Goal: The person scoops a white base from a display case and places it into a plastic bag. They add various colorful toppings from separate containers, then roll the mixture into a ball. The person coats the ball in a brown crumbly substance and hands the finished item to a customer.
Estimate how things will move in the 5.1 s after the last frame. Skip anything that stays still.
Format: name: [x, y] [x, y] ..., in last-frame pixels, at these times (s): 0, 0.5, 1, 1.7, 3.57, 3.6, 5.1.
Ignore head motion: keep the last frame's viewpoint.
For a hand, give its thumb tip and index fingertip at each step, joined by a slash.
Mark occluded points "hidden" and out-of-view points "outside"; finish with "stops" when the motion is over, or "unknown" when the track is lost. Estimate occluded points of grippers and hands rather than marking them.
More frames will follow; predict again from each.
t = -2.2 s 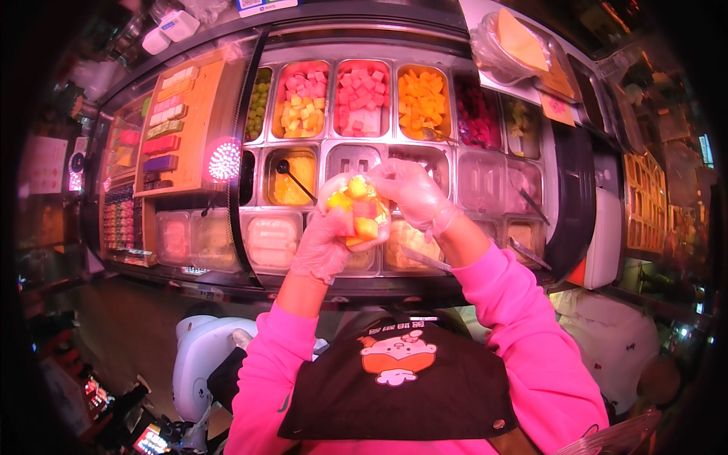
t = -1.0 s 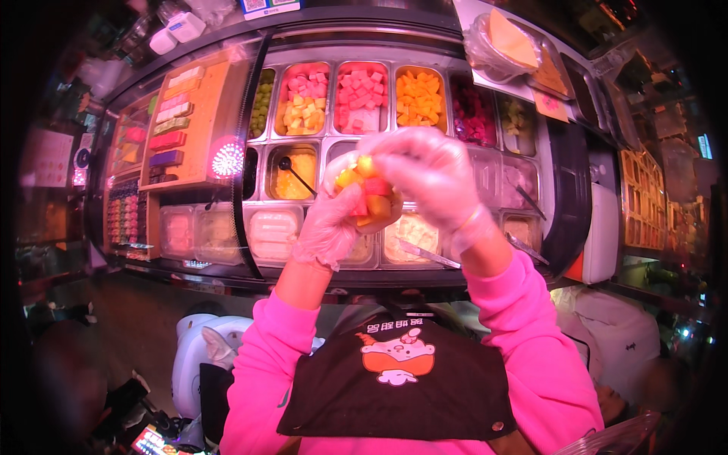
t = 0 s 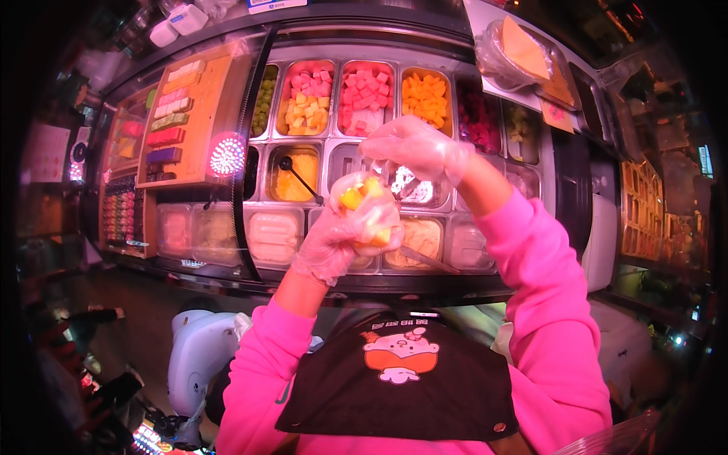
fruit-filled mochi ball: [365, 209] [364, 203] [372, 210] [381, 217] [337, 200] [337, 200] [357, 174]
left hand: [363, 229]/[369, 175] [370, 221]/[376, 173] [370, 229]/[383, 186] [350, 204]/[369, 178] [345, 231]/[314, 181] [347, 238]/[318, 186] [308, 183]/[344, 151]
right hand: [359, 155]/[358, 152] [362, 158]/[356, 160] [362, 149]/[356, 152] [383, 193]/[362, 194] [393, 160]/[388, 166] [388, 154]/[384, 162] [398, 140]/[360, 129]

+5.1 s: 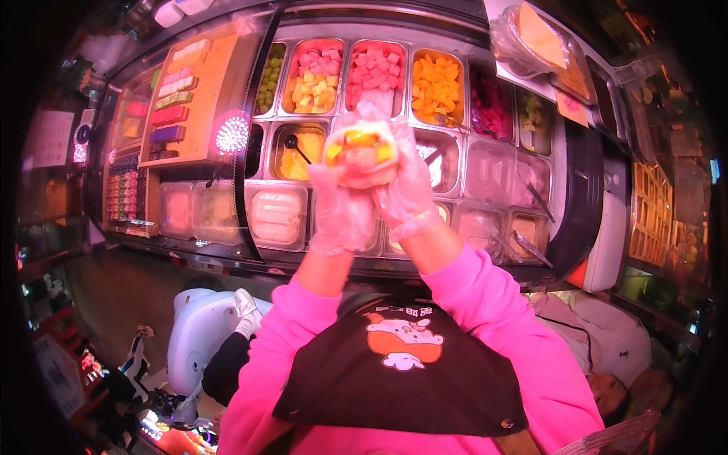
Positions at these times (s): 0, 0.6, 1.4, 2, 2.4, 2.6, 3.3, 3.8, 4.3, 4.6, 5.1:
fruit-filled mochi ball: [362, 152] [347, 175] [344, 158] [361, 182] [371, 216] [374, 211] [360, 221] [369, 201] [330, 198] [320, 196] [317, 180]
left hand: [310, 161]/[349, 130] [354, 174]/[338, 146] [359, 150]/[358, 134] [382, 201]/[378, 156] [376, 205]/[383, 183] [374, 198]/[373, 177] [329, 191]/[370, 174] [334, 172]/[373, 164] [298, 177]/[337, 160] [284, 181]/[317, 158] [282, 165]/[312, 141]
right hand: [406, 120]/[366, 107] [372, 162]/[369, 155] [376, 168]/[365, 148] [374, 168]/[351, 140] [363, 190]/[354, 185] [376, 175]/[359, 171] [400, 179]/[394, 172] [395, 164]/[383, 161] [380, 105]/[379, 107] [363, 111]/[365, 110] [349, 100]/[349, 99]

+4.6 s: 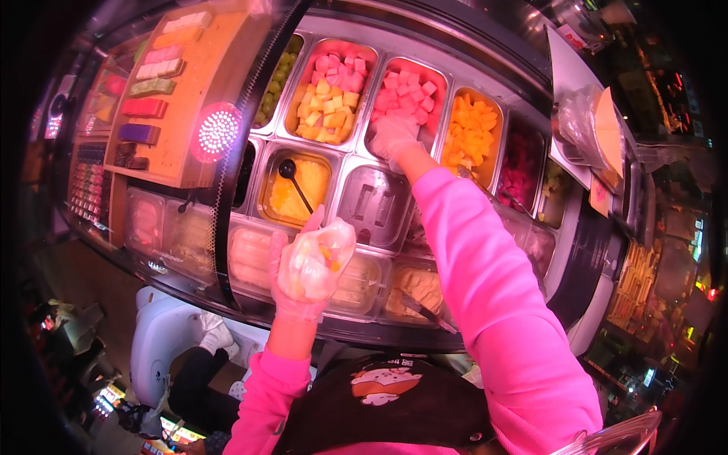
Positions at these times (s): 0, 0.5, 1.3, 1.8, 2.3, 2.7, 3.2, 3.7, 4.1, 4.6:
fruit-filled mochi ball: [321, 259] [319, 240] [339, 280] [360, 324] [438, 373] [458, 355] [470, 331] [558, 293] [592, 274] [598, 261]
pink watermelon cube: hidden [368, 130] [372, 264] [382, 310] hidden hidden hidden hidden hidden hidden
left hand: [278, 233]/[321, 208] [277, 214]/[319, 186] [294, 248]/[351, 217] [318, 301]/[362, 271] [388, 438]/[419, 358] [417, 348]/[461, 327] [444, 327]/[482, 300] [549, 285]/[573, 257] [611, 224]/[612, 209] [593, 175]/[591, 172]
right hand: [377, 141]/[378, 138] [372, 137]/[372, 134] [382, 252]/[370, 245] [425, 281]/[404, 266] [507, 331]/[445, 302] [498, 321]/[474, 315] [502, 306]/[482, 280] [584, 289]/[565, 249] [609, 271]/[603, 248] [613, 259]/[609, 242]

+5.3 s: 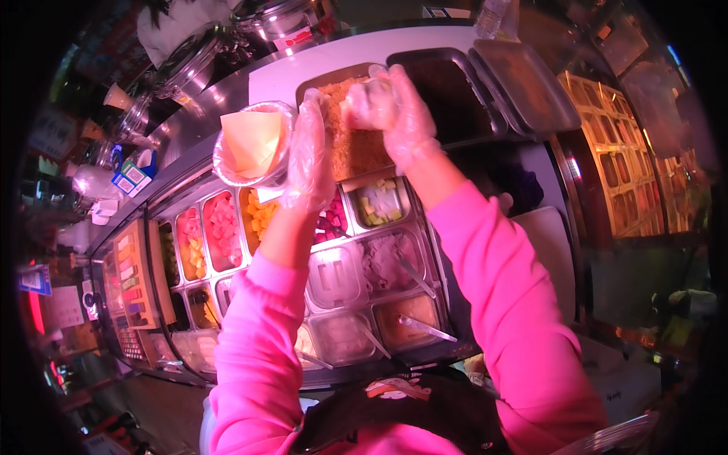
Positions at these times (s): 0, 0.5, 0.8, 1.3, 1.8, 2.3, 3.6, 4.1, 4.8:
fruit-filled mochi ball: [369, 106] [344, 106] [344, 106] [344, 106] [349, 107] [353, 108] [346, 110] [356, 107] [351, 112]
left hand: [303, 105]/[327, 98] [300, 92]/[320, 94] [340, 162]/[325, 148] [339, 168]/[325, 148] [275, 69]/[310, 79] [303, 60]/[321, 89] [320, 81]/[326, 94] [301, 95]/[333, 102] [300, 90]/[328, 88]
right hand: [397, 67]/[377, 75] [356, 70]/[361, 78] [357, 128]/[385, 134] [376, 101]/[366, 120] [345, 53]/[346, 76] [353, 68]/[357, 87] [345, 74]/[350, 84] [374, 71]/[365, 85] [388, 71]/[368, 81]

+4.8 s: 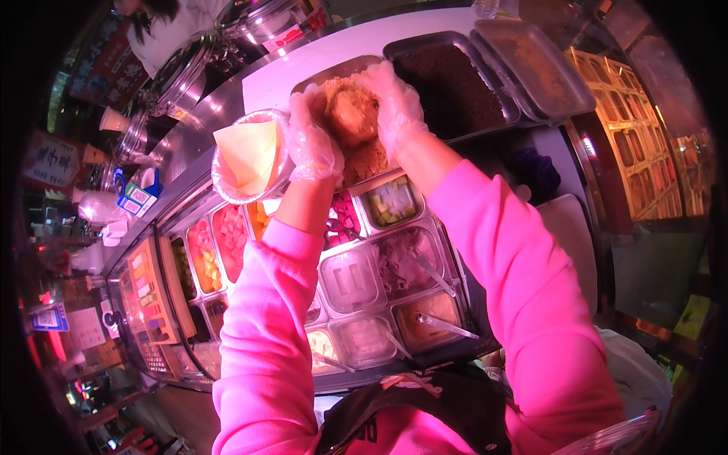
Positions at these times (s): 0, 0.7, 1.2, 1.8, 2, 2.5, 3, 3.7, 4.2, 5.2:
fruit-filled mochi ball: [350, 111] [352, 109] [344, 109] [348, 101] [343, 102] [223, 88] [268, 157] [258, 167] [250, 176] [250, 176]
left hand: [293, 94]/[324, 87] [315, 92]/[332, 87] [324, 92]/[335, 94] [295, 91]/[332, 74] [289, 89]/[328, 78] [200, 84]/[230, 52] [266, 116]/[268, 122] [340, 85]/[340, 75] [379, 92]/[373, 71] [223, 140]/[229, 145]
right hand: [385, 63]/[366, 76] [370, 69]/[361, 75] [353, 81]/[347, 86] [378, 67]/[362, 67] [372, 69]/[354, 72] [275, 39]/[281, 40] [293, 118]/[287, 105] [367, 94]/[366, 99] [394, 46]/[387, 66] [287, 139]/[283, 131]

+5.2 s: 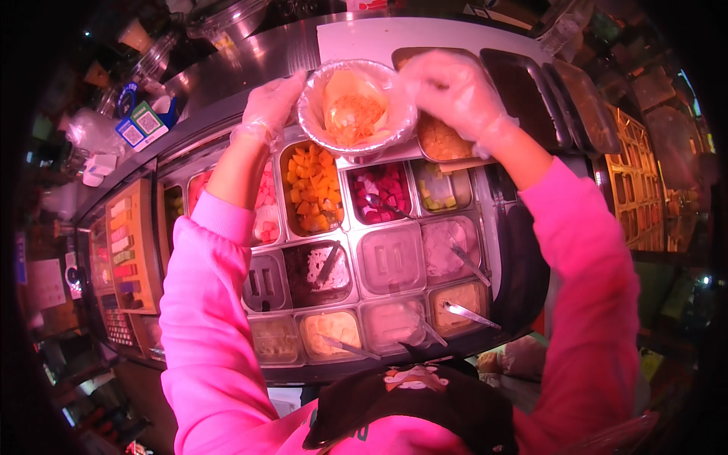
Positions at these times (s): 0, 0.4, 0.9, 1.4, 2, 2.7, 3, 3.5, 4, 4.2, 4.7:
fruit-filled mochi ball: [355, 117] [357, 117] [360, 109] [158, 338] hidden hidden hidden hidden hidden hidden [232, 445]
clear plastic bag: [356, 108] [366, 110] [361, 109] [159, 349] outside outside outside outside outside [220, 448] [228, 450]
tan paper liner: [353, 91] [368, 92] [363, 92] hidden hidden hidden hidden hidden hidden hidden hidden
left hand: [305, 71]/[304, 80] [338, 78]/[317, 77] [313, 59]/[304, 65] unknown
right hand: [405, 92]/[403, 82] [407, 81]/[416, 80] [423, 83]/[427, 87] unknown

